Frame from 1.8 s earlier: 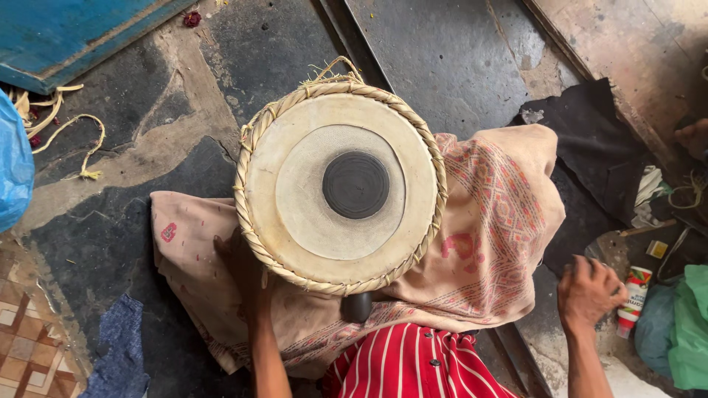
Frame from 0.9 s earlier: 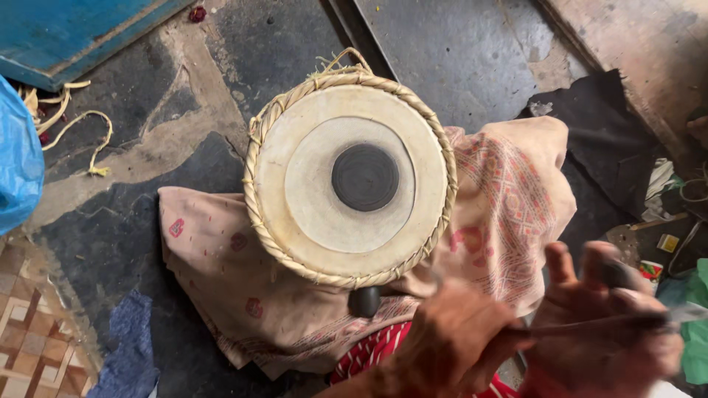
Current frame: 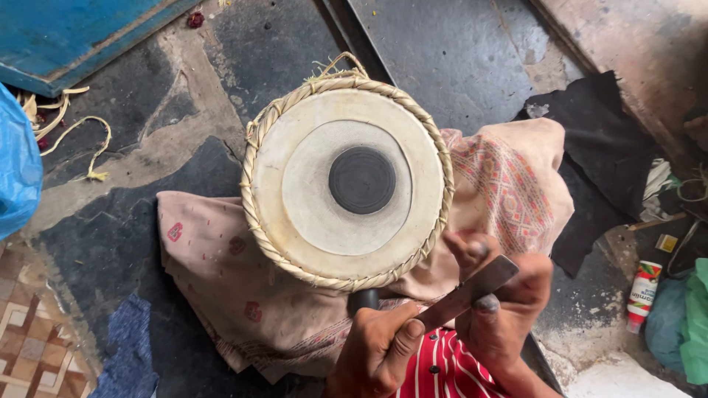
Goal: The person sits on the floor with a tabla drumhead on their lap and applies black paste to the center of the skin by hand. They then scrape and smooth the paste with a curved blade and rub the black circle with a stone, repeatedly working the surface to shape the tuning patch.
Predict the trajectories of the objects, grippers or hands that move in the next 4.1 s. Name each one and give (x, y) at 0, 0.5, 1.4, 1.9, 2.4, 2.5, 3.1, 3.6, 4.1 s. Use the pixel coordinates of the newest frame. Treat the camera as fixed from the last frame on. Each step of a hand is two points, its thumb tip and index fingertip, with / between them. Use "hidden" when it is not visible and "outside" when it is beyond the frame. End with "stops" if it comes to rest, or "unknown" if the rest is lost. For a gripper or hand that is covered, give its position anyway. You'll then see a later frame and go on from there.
curved metal scraper blade: (456, 301) (446, 299) (417, 302) (425, 287) (377, 287) (380, 286) (368, 261) (348, 217) (346, 144)
left hand: (417, 321)/(410, 334) (404, 318)/(389, 336) (382, 318)/(371, 315) (376, 301)/(355, 314) (336, 302)/(319, 314) (335, 299)/(322, 312) (323, 284)/(317, 294) (305, 241)/(311, 249) (274, 201)/(282, 168)
right hand: (490, 306)/(497, 271) (489, 305)/(497, 262) (433, 310)/(424, 280) (518, 257)/(509, 237) (578, 204)/(587, 205) (570, 214)/(583, 216) (544, 236)/(566, 222) (517, 180)/(526, 165) (407, 153)/(394, 129)

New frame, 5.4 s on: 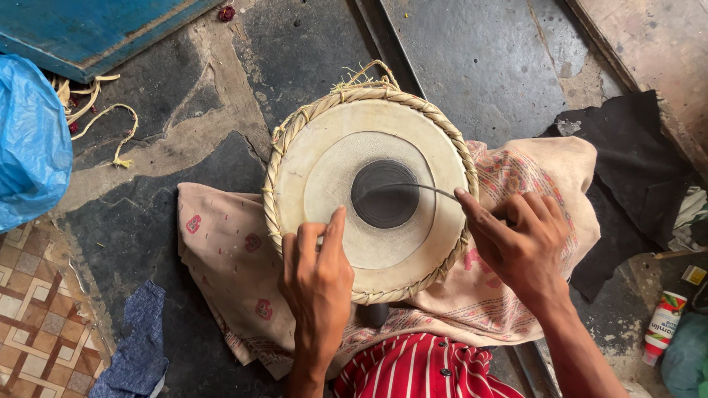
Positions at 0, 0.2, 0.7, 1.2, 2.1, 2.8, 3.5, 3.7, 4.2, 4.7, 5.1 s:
curved metal scraper blade: (405, 185) (408, 185) (403, 189) (404, 192) (409, 186) (410, 190) (528, 168) (518, 160) (526, 166) (523, 171) (511, 172)
left hand: (330, 238)/(341, 209) (332, 235)/(344, 207) (330, 240)/(343, 209) (334, 241)/(343, 216) (337, 235)/(344, 210) (337, 244)/(343, 219) (420, 258)/(424, 245) (425, 260)/(429, 246) (440, 265)/(441, 249) (443, 273)/(443, 254) (441, 272)/(440, 257)
right hand: (470, 216)/(461, 195) (470, 221)/(461, 198) (472, 228)/(458, 202) (474, 230)/(460, 204) (471, 213)/(458, 189) (492, 215)/(488, 193) (442, 236)/(437, 222) (449, 229)/(475, 189) (471, 233)/(496, 185) (487, 214)/(505, 172) (592, 202)/(612, 175)

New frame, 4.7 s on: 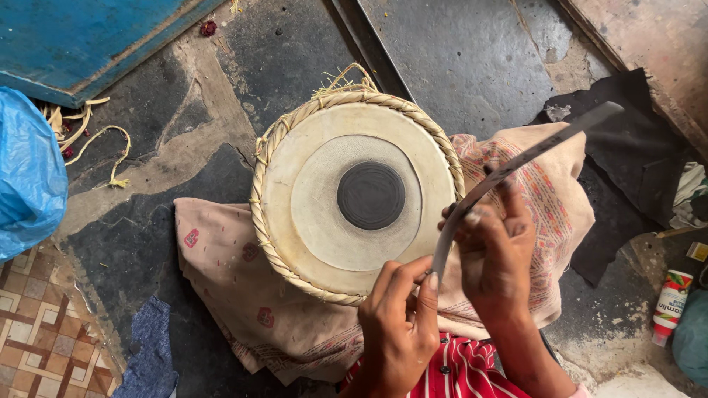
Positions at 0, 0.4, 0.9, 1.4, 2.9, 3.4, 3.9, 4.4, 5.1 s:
curved metal scraper blade: (496, 177) (485, 178) (312, 182) (187, 149) (221, 135) stops
left hand: (431, 278)/(430, 259) (429, 277)/(429, 262) (313, 270)/(314, 256) (228, 209)/(221, 201) (306, 91)/(295, 115) (298, 93)/(290, 118) (271, 116)/(259, 112) (337, 95)/(317, 99) (334, 96)/(314, 100)
right hand: (472, 216)/(488, 172) (578, 196)/(597, 167) (624, 214)/(631, 198) (613, 208)/(617, 203) (377, 242)/(358, 199) (399, 209)/(398, 162) (402, 191)/(377, 157) (373, 230)/(352, 187) (352, 239)/(342, 186)

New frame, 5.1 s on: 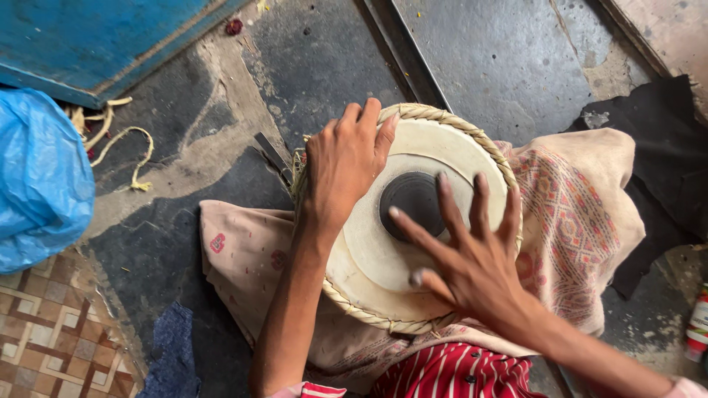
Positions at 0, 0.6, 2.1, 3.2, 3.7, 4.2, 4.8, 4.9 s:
left hand: (396, 118)/(371, 120) (335, 141)/(319, 153) (370, 119)/(343, 122) (371, 123)/(343, 127) (370, 125)/(344, 130) (369, 127)/(342, 131) stops
right hand: (412, 271)/(403, 216) (457, 215)/(471, 168) (404, 261)/(383, 213) (400, 269)/(385, 220) (403, 272)/(390, 221) (400, 275)/(388, 223) (392, 272)/(378, 224) (396, 267)/(386, 216)

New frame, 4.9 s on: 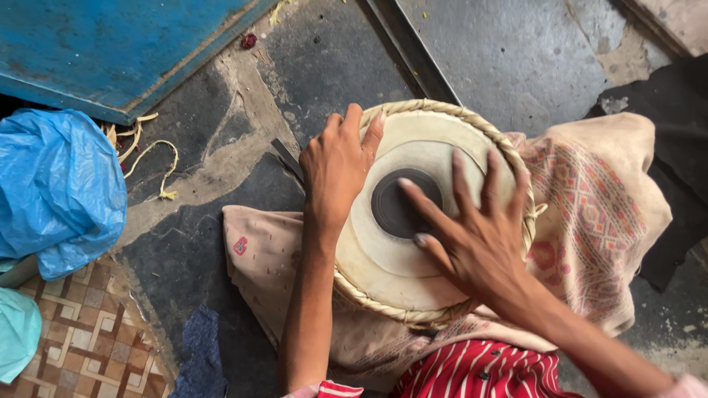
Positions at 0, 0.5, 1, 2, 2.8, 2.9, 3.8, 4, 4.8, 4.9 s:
right hand: (418, 249)/(406, 198) (416, 250)/(400, 205) (420, 250)/(407, 202) (427, 246)/(415, 200) (420, 252)/(400, 215) (427, 246)/(411, 204) (431, 249)/(423, 202) (427, 266)/(419, 214) (429, 261)/(420, 213) (422, 265)/(407, 221)

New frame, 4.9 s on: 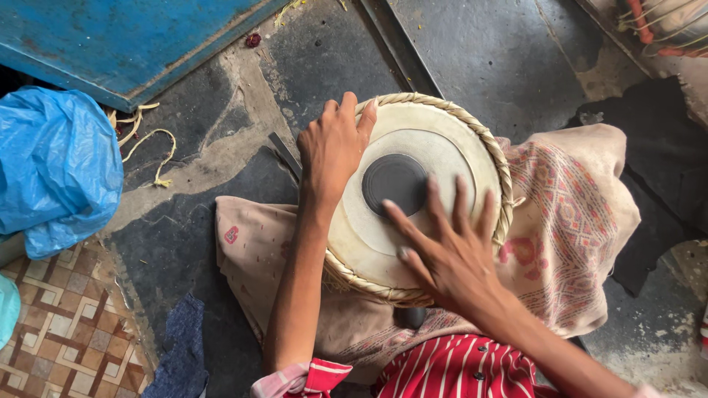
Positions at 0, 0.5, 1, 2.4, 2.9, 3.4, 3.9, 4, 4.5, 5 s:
curved metal scraper blade: (288, 158) (288, 158) (288, 158) (298, 155) (236, 226) (516, 285) (519, 265) (518, 259) (522, 257) (522, 255)
left hand: (373, 106)/(350, 113) (374, 105)/(350, 113) (375, 105)/(352, 113) (310, 177)/(299, 176) (245, 240)/(259, 233) (434, 316)/(431, 309) (444, 297)/(441, 294) (445, 291)/(441, 290) (448, 283)/(443, 288) (448, 284)/(442, 291)
right hand: (401, 235)/(388, 191) (401, 234)/(387, 191) (409, 226)/(395, 184) (505, 190)/(449, 182) (498, 219)/(438, 201) (521, 303)/(461, 265) (529, 292)/(487, 270) (527, 285)/(487, 265) (528, 276)/(480, 247) (526, 277)/(479, 264)

